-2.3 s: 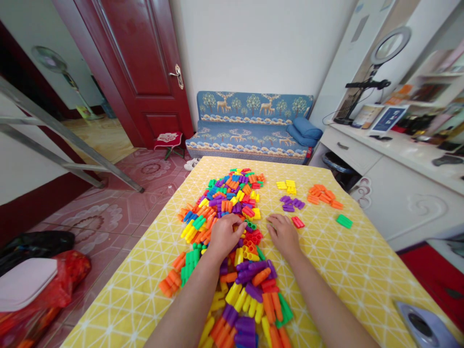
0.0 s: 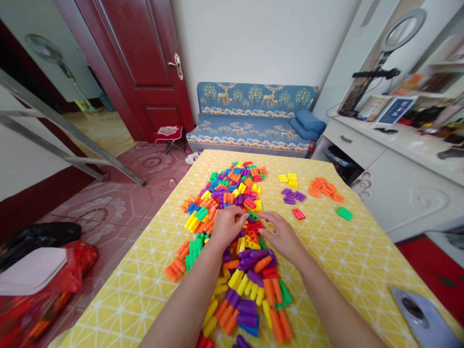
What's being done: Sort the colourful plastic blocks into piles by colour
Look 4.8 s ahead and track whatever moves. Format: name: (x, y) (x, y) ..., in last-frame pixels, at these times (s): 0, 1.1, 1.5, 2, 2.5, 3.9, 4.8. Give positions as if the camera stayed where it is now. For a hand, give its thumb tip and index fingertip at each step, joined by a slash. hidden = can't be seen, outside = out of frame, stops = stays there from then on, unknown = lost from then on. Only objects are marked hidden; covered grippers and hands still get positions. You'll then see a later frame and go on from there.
green plastic block: (253, 217) (317, 217) (341, 217) stops
red plastic block: (249, 204) (249, 204) (249, 204) (249, 204) (255, 204) (309, 211) (309, 211)
yellow plastic block: hidden hidden hidden hidden (246, 208) (251, 213) (279, 182)
left hand: (246, 215)/(245, 220) (247, 214)/(245, 219) (246, 214)/(245, 220) (246, 215)/(245, 218) (247, 215)/(245, 201) (245, 217)/(250, 209) (245, 218)/(250, 214)

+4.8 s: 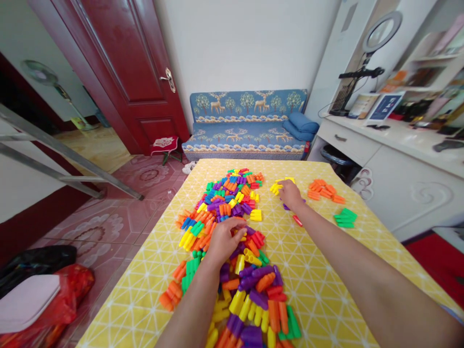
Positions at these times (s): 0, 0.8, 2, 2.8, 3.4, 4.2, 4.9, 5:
yellow plastic block: (276, 189) (278, 179) stops
red plastic block: (257, 239) (257, 239) (262, 232) (309, 228) stops
yellow plastic block: (256, 215) (256, 215) (256, 215) (256, 215) (256, 215) (265, 210) (265, 196) (266, 197)
right hand: (280, 188)/(276, 184) (259, 206)/(257, 202) (264, 235)/(264, 226) (316, 226)/(317, 227) (283, 230)/(277, 224) (272, 212)/(268, 209) (262, 211)/(263, 204) (262, 210)/(262, 203)

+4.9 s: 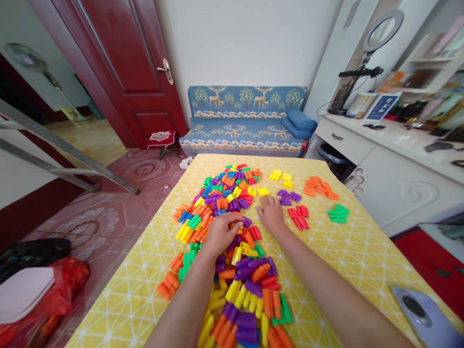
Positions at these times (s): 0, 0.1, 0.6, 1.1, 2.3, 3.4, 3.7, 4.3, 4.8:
yellow plastic block: (263, 191) (263, 192) (267, 183) (274, 178) stops
yellow plastic block: (252, 191) (252, 191) (252, 191) (252, 191) (253, 188) (257, 192) (257, 192) (263, 190) (271, 185)
right hand: (259, 207)/(261, 199) (260, 205)/(260, 199) (256, 196)/(265, 187) (256, 194)/(257, 185) (256, 195)/(254, 188) (262, 191)/(264, 192) (260, 193)/(261, 190) (266, 193)/(263, 188) (262, 194)/(264, 192)

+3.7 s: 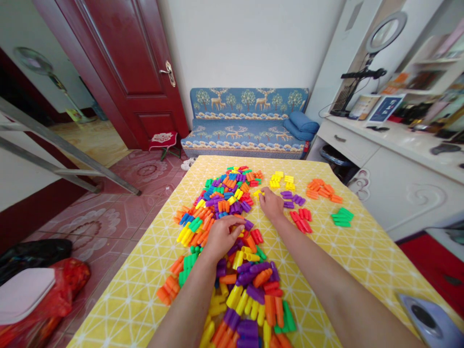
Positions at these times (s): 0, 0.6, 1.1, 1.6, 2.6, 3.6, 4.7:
yellow plastic block: (258, 194) (264, 192) (272, 187) (276, 185) (277, 184) (281, 185) (281, 185)
red plastic block: hidden hidden hidden hidden (246, 205) (246, 207) (322, 222)
left hand: (242, 227)/(247, 224) (242, 227)/(247, 224) (242, 227)/(248, 224) (242, 227)/(247, 224) (242, 227)/(248, 224) (241, 225)/(247, 223) (241, 224)/(241, 215)
right hand: (262, 195)/(262, 192) (268, 195)/(265, 190) (263, 196)/(265, 194) (261, 196)/(266, 191) (261, 196)/(266, 190) (247, 214)/(243, 205) (327, 219)/(330, 217)

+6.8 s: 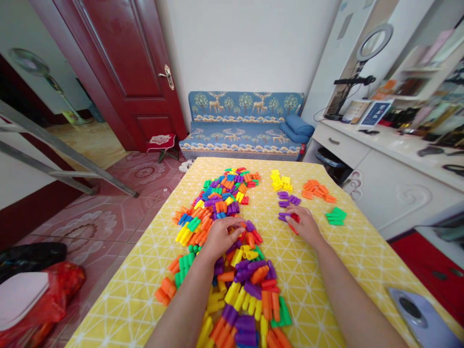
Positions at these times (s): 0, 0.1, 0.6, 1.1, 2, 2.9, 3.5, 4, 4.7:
purple plastic block: (285, 217) (285, 217) (294, 221) (275, 215) (279, 198) stops
purple plastic block: (250, 226) (250, 226) (250, 226) (250, 226) (250, 226) (250, 226) (269, 215) (280, 207) (281, 206)
orange plastic block: hidden hidden hidden hidden hidden (245, 222) (245, 222) (245, 222) (255, 222)
right hand: (287, 217)/(286, 214) (286, 217)/(285, 215) (296, 221)/(297, 219) (278, 219)/(276, 213) (269, 207)/(267, 199) (250, 230)/(246, 219) (269, 219)/(265, 213) (271, 218)/(273, 210) (253, 226)/(248, 220)

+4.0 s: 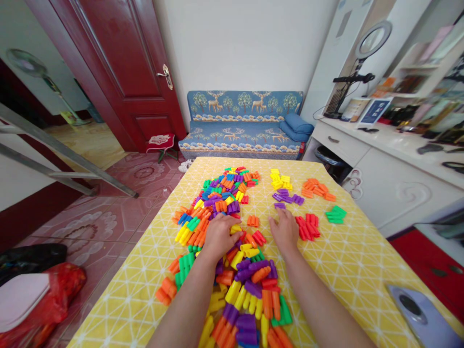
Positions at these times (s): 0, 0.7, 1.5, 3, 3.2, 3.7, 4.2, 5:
orange plastic block: (253, 221) (254, 222) (317, 199) (317, 193) stops
left hand: (241, 232)/(243, 222) (240, 227)/(242, 221) (239, 227)/(241, 222) (236, 225)/(241, 221) (237, 226)/(241, 222) (214, 207)/(222, 204) (153, 207)/(162, 213) (194, 229)/(195, 219)
right hand: (271, 217)/(273, 209) (253, 225)/(248, 219) (315, 198)/(320, 199) (251, 226)/(248, 223) (249, 231)/(245, 228) (250, 231)/(245, 231) stops

